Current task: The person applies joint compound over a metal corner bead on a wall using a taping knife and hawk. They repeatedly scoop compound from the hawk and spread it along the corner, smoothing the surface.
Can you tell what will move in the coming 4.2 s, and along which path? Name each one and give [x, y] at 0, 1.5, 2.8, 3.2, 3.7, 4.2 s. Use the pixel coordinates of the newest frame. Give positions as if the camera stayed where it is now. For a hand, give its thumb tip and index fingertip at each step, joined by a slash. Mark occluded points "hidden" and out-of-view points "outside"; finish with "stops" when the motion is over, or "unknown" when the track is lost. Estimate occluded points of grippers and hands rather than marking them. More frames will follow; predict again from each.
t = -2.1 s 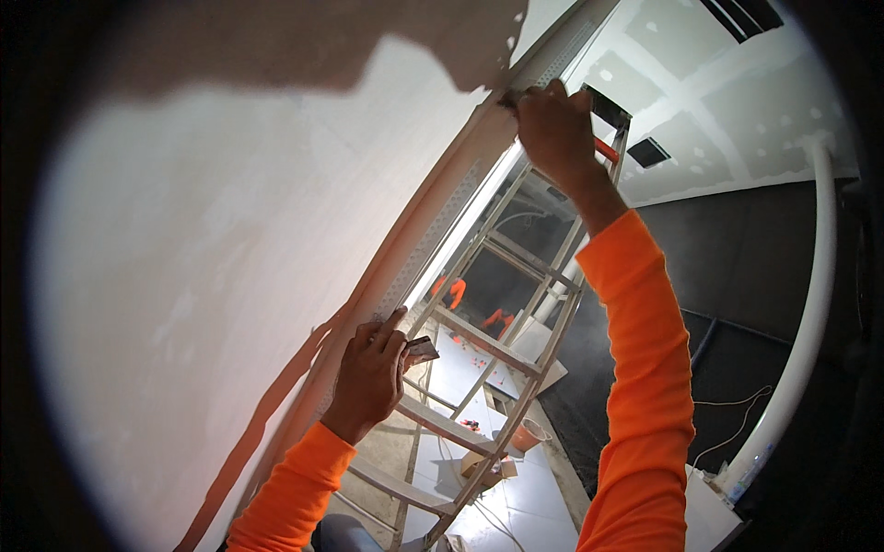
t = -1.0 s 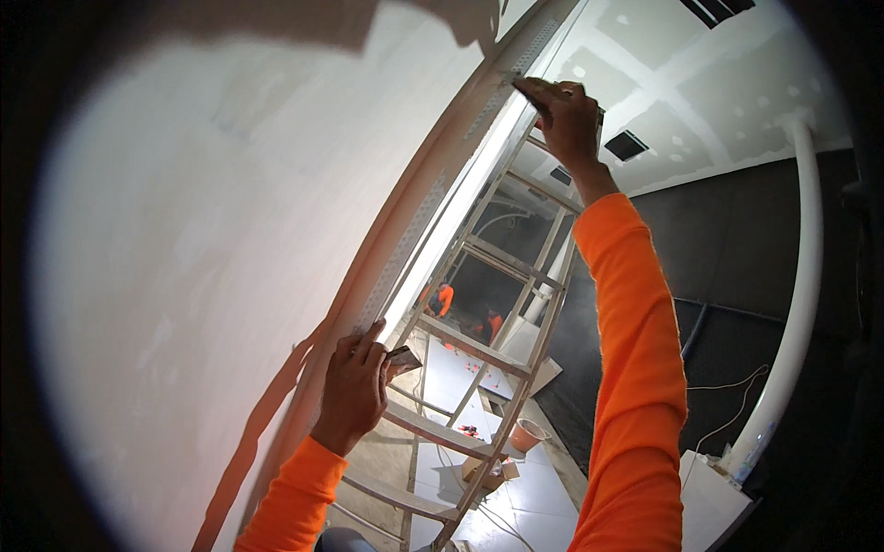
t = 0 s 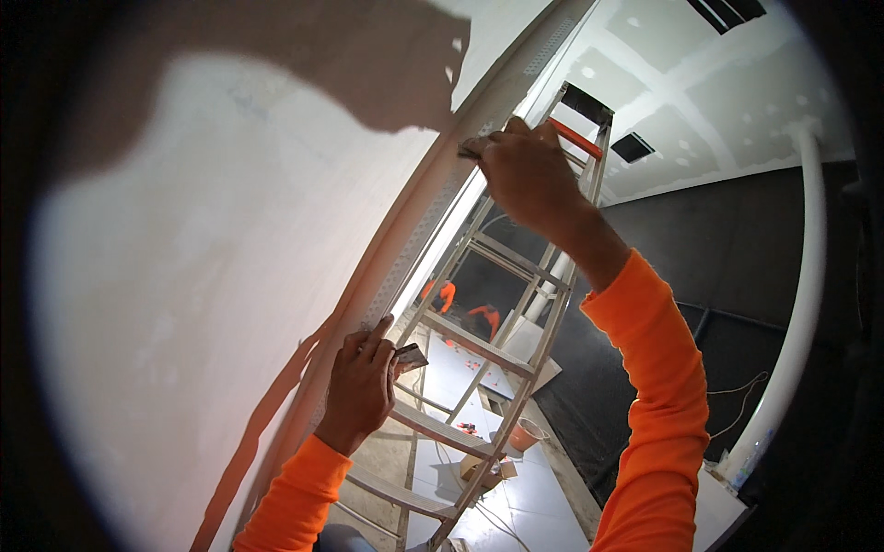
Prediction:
narrow metal putty knife: [470, 150] [535, 67] [468, 128] [524, 93] [555, 111] [527, 78]
right hand: [491, 146]/[492, 138] [544, 81]/[542, 67] [486, 141]/[494, 136] [524, 108]/[520, 97] [564, 116]/[562, 120] [547, 95]/[527, 72]

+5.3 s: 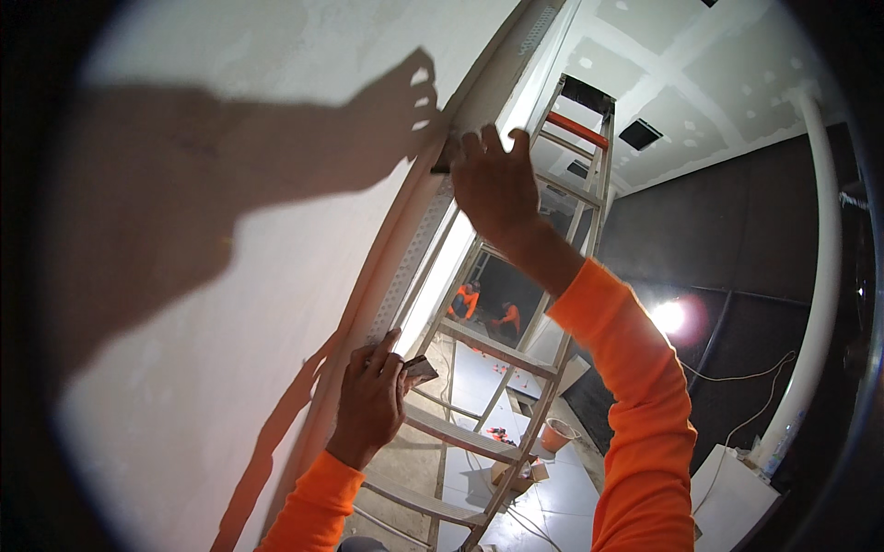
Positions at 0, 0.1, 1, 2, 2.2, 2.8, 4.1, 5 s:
wide metal scraper blade (hawk): [420, 370] [420, 371] [418, 372] [410, 374] [408, 375] [400, 376] [395, 377] [393, 379]
narrow metal putty knife: [445, 159] [426, 209] [426, 238] [478, 201] [522, 132] [491, 166] [478, 173] [467, 161]
left hand: [402, 373]/[400, 366] [403, 372]/[400, 366] [400, 372]/[398, 365] [391, 371]/[386, 370] [387, 370]/[383, 367] [379, 370]/[378, 362] [375, 371]/[372, 364] [376, 370]/[370, 360]
right hand: [466, 170]/[467, 161] [446, 213]/[445, 196] [445, 247]/[448, 232] [506, 200]/[491, 193] [527, 145]/[528, 135] [491, 192]/[489, 170] [486, 202]/[478, 183] [475, 190]/[472, 168]

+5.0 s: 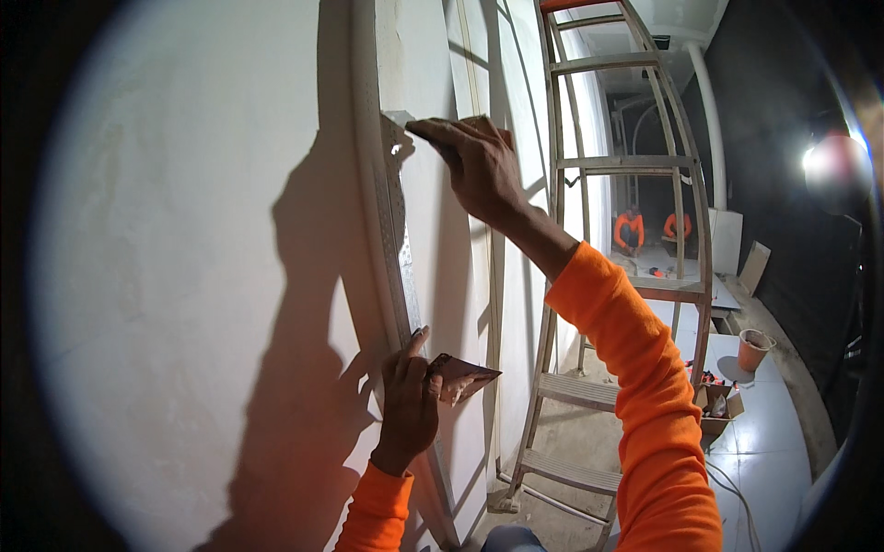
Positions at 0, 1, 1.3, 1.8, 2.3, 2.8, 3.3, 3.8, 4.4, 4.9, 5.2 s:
wide metal scraper blade (hawk): [463, 377] [455, 382] [455, 383] [455, 386] [436, 389] [393, 457] [409, 478] [424, 509] [444, 545] outside outside
narrow metal putty knife: [402, 123] [415, 24] [396, 47] [408, 201] [520, 274] [489, 466] [462, 503] [473, 499] [463, 523] [501, 532] [485, 545]
left hand: [434, 373]/[434, 363] [430, 377]/[429, 367] [428, 379]/[429, 364] [425, 377]/[429, 361] [398, 382]/[400, 359] [382, 474]/[384, 459] [407, 503]/[409, 502] [420, 530]/[417, 519] outside/[428, 542] outside outside
right hand: [438, 141]/[414, 125] [430, 39]/[420, 25] [417, 65]/[400, 50] [434, 242]/[415, 208] [528, 305]/[523, 275] [511, 468]/[500, 468] [481, 510]/[480, 510] [490, 511]/[485, 511] [488, 531]/[480, 525] [512, 538]/[509, 533] [501, 541]/[495, 543]

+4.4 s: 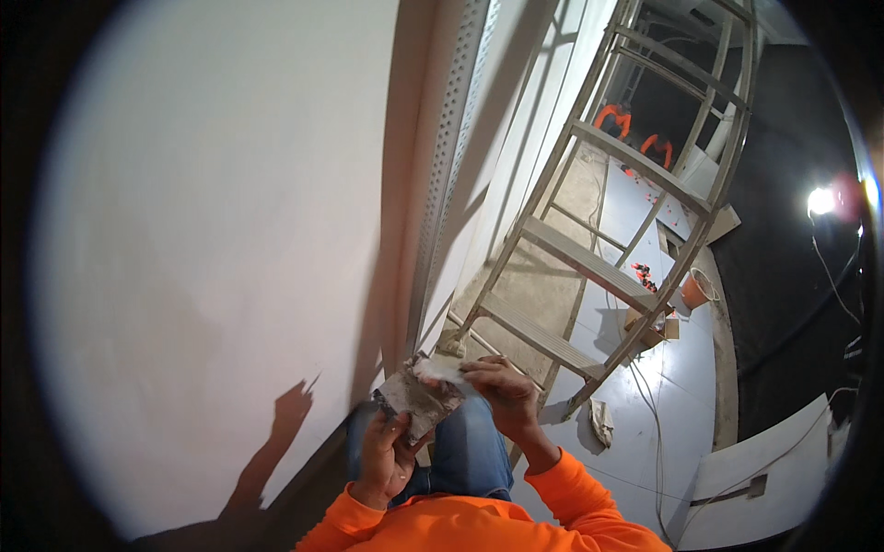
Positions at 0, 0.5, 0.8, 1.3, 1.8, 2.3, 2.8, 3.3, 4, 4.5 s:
wide metal scraper blade (hawk): [417, 397] [390, 419] [385, 413] [396, 403] [387, 407] [395, 401] [448, 366] [438, 382] [453, 385] [444, 397]
narrow metal putty knife: [445, 373] [473, 385] [452, 397] [440, 407] [428, 417] [416, 427] [405, 414] [411, 406] [397, 376] [395, 375]
left hand: [400, 418]/[399, 393] [376, 438]/[383, 418] [364, 426]/[377, 412] [390, 422]/[407, 413] [393, 425]/[402, 421] [403, 429]/[404, 421] [400, 431]/[387, 411] [405, 420]/[396, 405] [377, 398]/[380, 382] [376, 391]/[382, 380]
right hand: [470, 385]/[465, 378] [485, 395]/[482, 388] [470, 396]/[462, 397] [422, 428]/[424, 409] [414, 417]/[412, 415] [422, 404]/[419, 399] [481, 356]/[472, 351] [460, 373]/[452, 368] [471, 373]/[461, 375] [469, 381]/[457, 379]

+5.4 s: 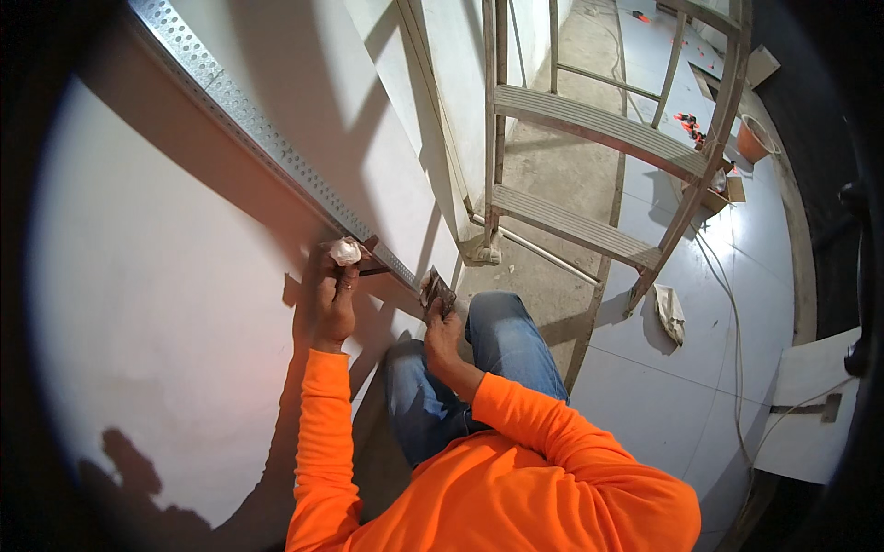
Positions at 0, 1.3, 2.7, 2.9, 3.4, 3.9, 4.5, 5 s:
wide metal scraper blade (hawk): [437, 291] [415, 277] [435, 276] [409, 269] [391, 277] [401, 267] [405, 266] [409, 259]
narrow metal putty knife: [355, 255] [347, 256] [342, 256] [344, 258] [356, 260] [339, 246] [321, 235] [324, 235]
left hand: [352, 267]/[352, 251] [341, 263]/[336, 241] [333, 265]/[330, 245] [334, 264]/[331, 244] [346, 269]/[346, 249] [330, 260]/[325, 234] [312, 248]/[307, 216] [314, 253]/[308, 223]
right hand: [433, 298]/[428, 296] [419, 295]/[421, 285] [429, 283]/[420, 291] [411, 279]/[400, 286] [384, 309]/[388, 278] [399, 288]/[397, 284] [400, 299]/[408, 272] [408, 276]/[400, 275]

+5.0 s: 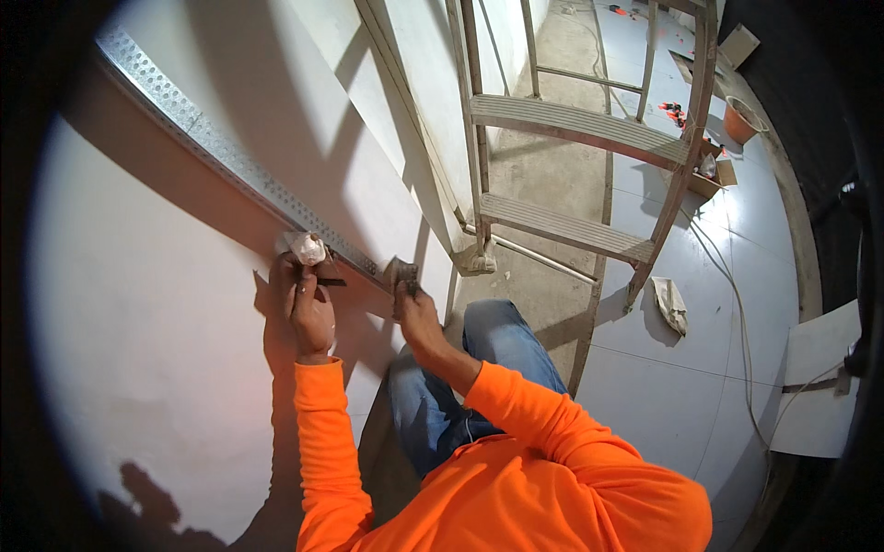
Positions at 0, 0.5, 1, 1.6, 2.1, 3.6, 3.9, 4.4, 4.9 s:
wide metal scraper blade (hawk): [402, 275] [365, 285] [377, 265] [427, 292] [396, 292] [365, 236] [376, 230] [377, 260] [370, 256]
narrow metal putty knife: [315, 258] [311, 258] [311, 258] [311, 259] [305, 260] [291, 240] [287, 233] [275, 213] [274, 211]
left hand: [306, 276]/[299, 247] [304, 277]/[292, 241] [303, 277]/[291, 244] [303, 276]/[289, 238] [297, 276]/[287, 242] [278, 261]/[269, 223] [268, 248]/[265, 220] [263, 235]/[250, 202] [261, 231]/[261, 220]
right hand: [402, 291]/[395, 291] [362, 318]/[363, 278] [374, 284]/[369, 278] [421, 297]/[416, 304] [400, 317]/[392, 312] [373, 242]/[360, 258] [375, 262]/[372, 231] [390, 286]/[360, 241] [395, 278]/[368, 261]

